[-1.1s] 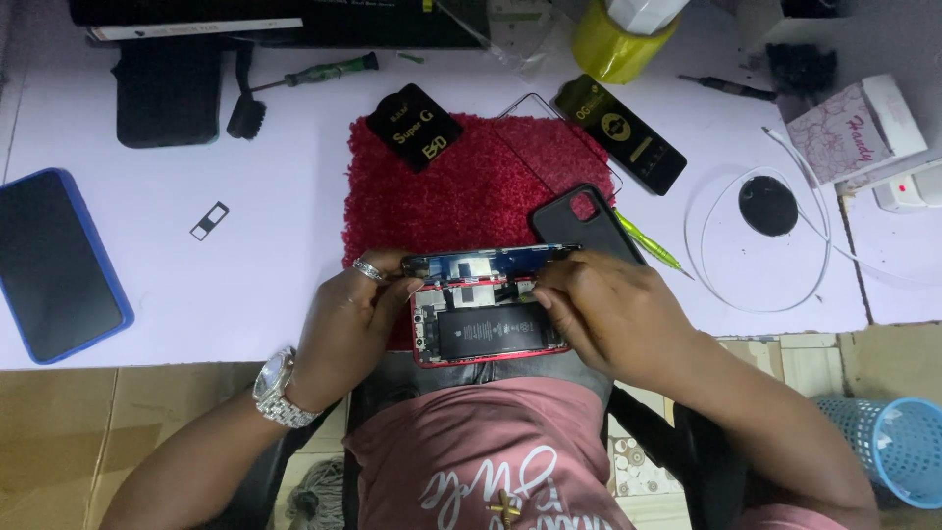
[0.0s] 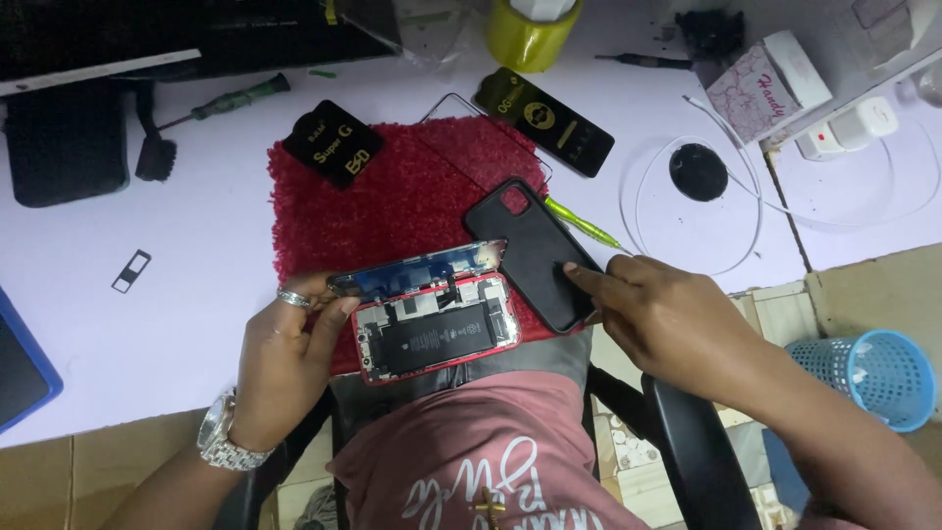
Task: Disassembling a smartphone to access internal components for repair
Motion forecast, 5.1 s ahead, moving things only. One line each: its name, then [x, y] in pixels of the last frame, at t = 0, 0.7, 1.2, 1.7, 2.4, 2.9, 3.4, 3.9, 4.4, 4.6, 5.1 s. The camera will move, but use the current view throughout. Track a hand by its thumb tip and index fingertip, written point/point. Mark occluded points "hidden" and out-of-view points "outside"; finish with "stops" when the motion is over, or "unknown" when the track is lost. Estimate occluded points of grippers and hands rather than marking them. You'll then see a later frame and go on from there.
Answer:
lime green precision screwdriver: hidden hidden hidden [592, 285] [507, 309] [482, 299] stops
lime green pointed repair tool: [584, 224] [608, 190] [652, 165] [677, 165] stops
right hand: [611, 314]/[571, 267] [619, 315]/[578, 264] [599, 337]/[577, 286] [576, 309]/[600, 284] [489, 326]/[496, 306] [473, 298]/[476, 293] [477, 295]/[480, 293] [473, 295]/[478, 294] [486, 292]/[490, 293] stops

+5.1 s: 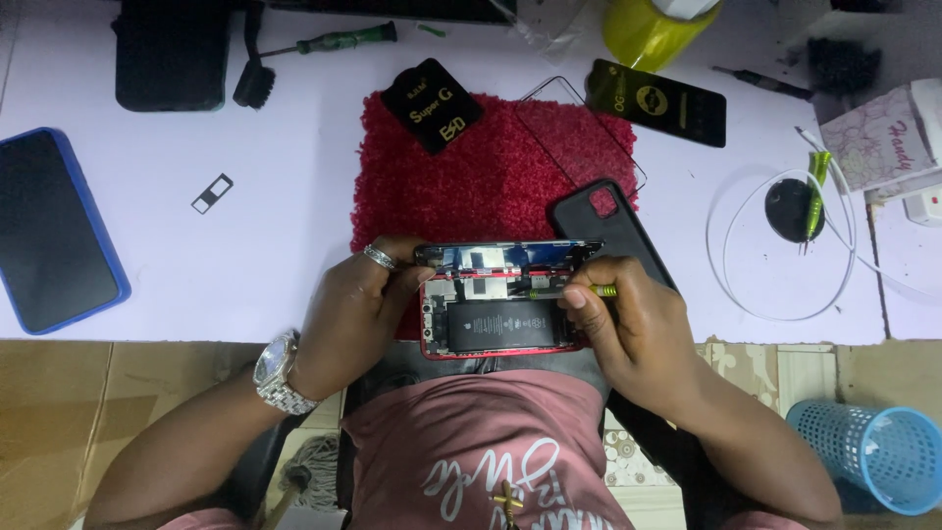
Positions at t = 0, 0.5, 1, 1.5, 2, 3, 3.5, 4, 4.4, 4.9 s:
lime green precision screwdriver: [575, 293] [576, 292] [574, 290] [560, 292] [546, 294] [559, 297] [571, 298] [573, 299] [606, 299] [723, 293]
right hand: [573, 288]/[575, 292] [576, 285]/[577, 289] [568, 290]/[571, 285] [531, 293]/[539, 279] [537, 311]/[539, 286] [548, 308]/[548, 292] [560, 306]/[565, 295] [561, 301]/[557, 293] [604, 300]/[602, 295] [729, 289]/[737, 287]

